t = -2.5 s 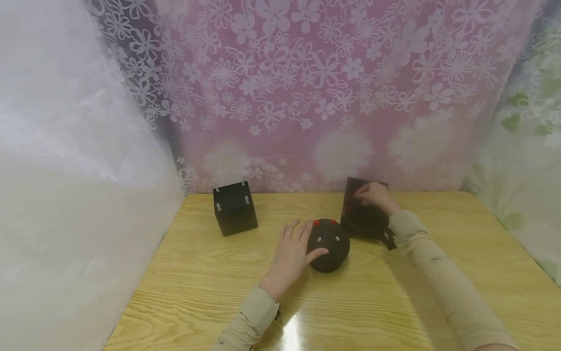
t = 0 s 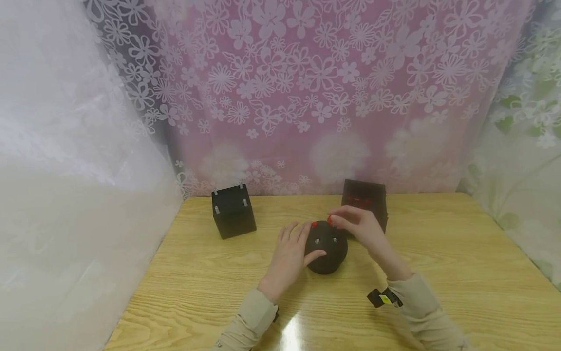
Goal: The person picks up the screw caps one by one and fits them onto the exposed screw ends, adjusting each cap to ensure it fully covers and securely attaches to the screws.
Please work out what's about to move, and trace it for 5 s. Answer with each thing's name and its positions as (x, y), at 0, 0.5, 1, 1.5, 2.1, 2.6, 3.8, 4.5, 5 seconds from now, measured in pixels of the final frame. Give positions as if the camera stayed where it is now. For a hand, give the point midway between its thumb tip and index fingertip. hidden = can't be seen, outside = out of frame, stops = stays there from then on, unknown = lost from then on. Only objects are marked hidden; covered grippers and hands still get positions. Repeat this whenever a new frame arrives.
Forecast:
red screw cap: (330, 217) (321, 227) (317, 232) (317, 237) stops
right hand: (336, 215) (327, 225) (324, 230) (323, 237) (323, 239) (335, 219) (359, 187) (355, 201) (350, 206)

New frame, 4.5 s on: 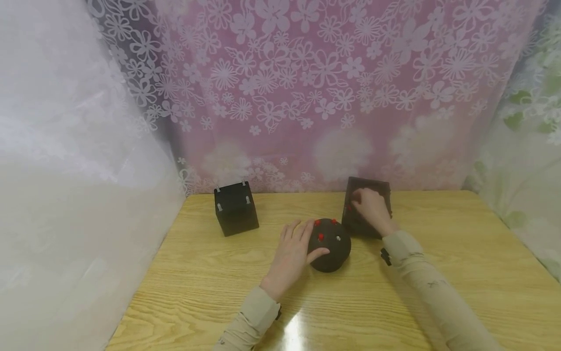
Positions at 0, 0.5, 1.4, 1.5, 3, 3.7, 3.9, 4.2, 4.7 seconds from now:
red screw cap: hidden hidden (353, 203) (353, 204) (350, 213) (342, 227) (340, 229) (339, 232) (338, 235)
right hand: (358, 199) (354, 204) (359, 207) (358, 206) (356, 210) (349, 226) (347, 228) (346, 231) (344, 233)

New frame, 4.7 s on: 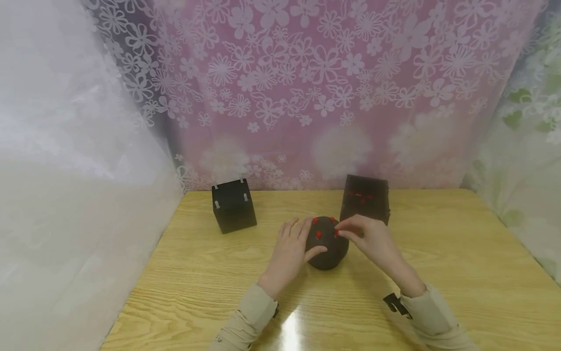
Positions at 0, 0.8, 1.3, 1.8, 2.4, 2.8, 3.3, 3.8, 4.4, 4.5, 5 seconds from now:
black cylinder with four screws: (328, 243) (328, 243) (328, 243) (328, 243) (326, 243) (325, 242) (321, 239) (318, 234) (315, 226) (314, 224) (313, 219)
red screw cap: (319, 234) (319, 234) (319, 234) (319, 234) (319, 234) (318, 233) (315, 230) (311, 224) (307, 215) (306, 214) (305, 209)
red screw cap: (337, 233) (335, 234) (336, 233) (336, 233) (336, 233) (335, 231) (331, 229) (327, 224) (324, 215) (323, 213) (322, 208)
left hand: (324, 233) (324, 233) (324, 233) (322, 232) (323, 236) (321, 235) (318, 232) (315, 227) (312, 219) (311, 217) (310, 212)
right hand: (342, 231) (341, 234) (344, 226) (349, 221) (342, 238) (342, 239) (338, 237) (335, 231) (330, 222) (329, 220) (328, 215)

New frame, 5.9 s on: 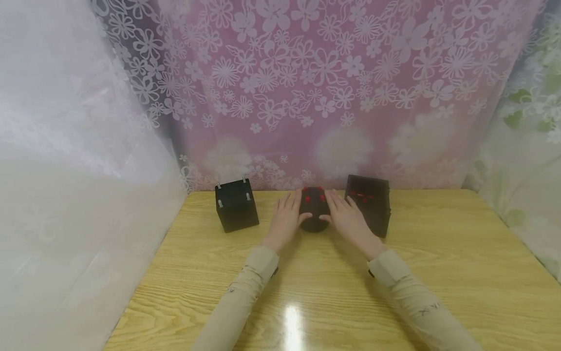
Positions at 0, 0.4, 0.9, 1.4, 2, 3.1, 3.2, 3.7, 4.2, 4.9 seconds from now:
left hand: (312, 201) (312, 198) (312, 195) (312, 195) (303, 197) (240, 192) (235, 193) (229, 200) (231, 199) (235, 203)
right hand: (328, 204) (328, 201) (329, 198) (329, 198) (331, 195) (273, 199) (269, 199) (253, 199) (251, 197) (255, 200)

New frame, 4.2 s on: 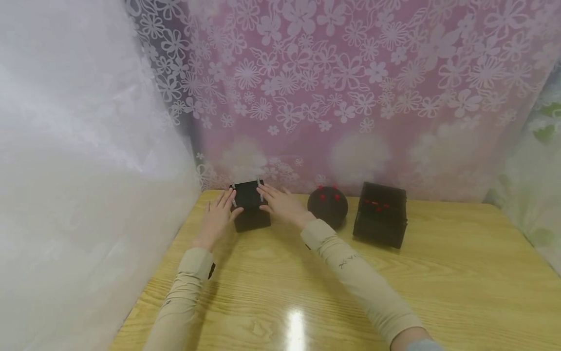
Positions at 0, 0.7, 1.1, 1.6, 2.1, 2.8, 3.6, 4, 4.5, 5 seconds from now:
black cube with four screws: (251, 206) (254, 209) (258, 212) (261, 215) (264, 218) (267, 221) (272, 225) (276, 228) (281, 230) (286, 232)
left hand: (246, 200) (249, 203) (253, 207) (256, 210) (258, 212) (261, 216) (267, 221) unknown
right hand: (265, 198) (269, 202) (274, 206) (277, 209) (279, 211) (283, 215) (289, 220) (293, 223) (298, 225) (304, 229)

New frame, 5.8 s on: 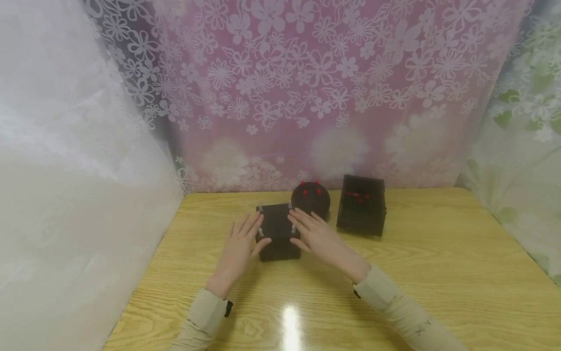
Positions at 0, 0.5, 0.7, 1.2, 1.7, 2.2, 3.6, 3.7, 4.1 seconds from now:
black cube with four screws: (278, 232) (285, 234) (287, 234) (293, 235) (299, 236) (305, 237) (319, 236) stops
left hand: (273, 228) (279, 229) (282, 230) (288, 231) (294, 232) (300, 232) (314, 231) stops
right hand: (296, 229) (302, 230) (305, 232) (312, 233) (317, 234) (323, 234) (340, 235) stops

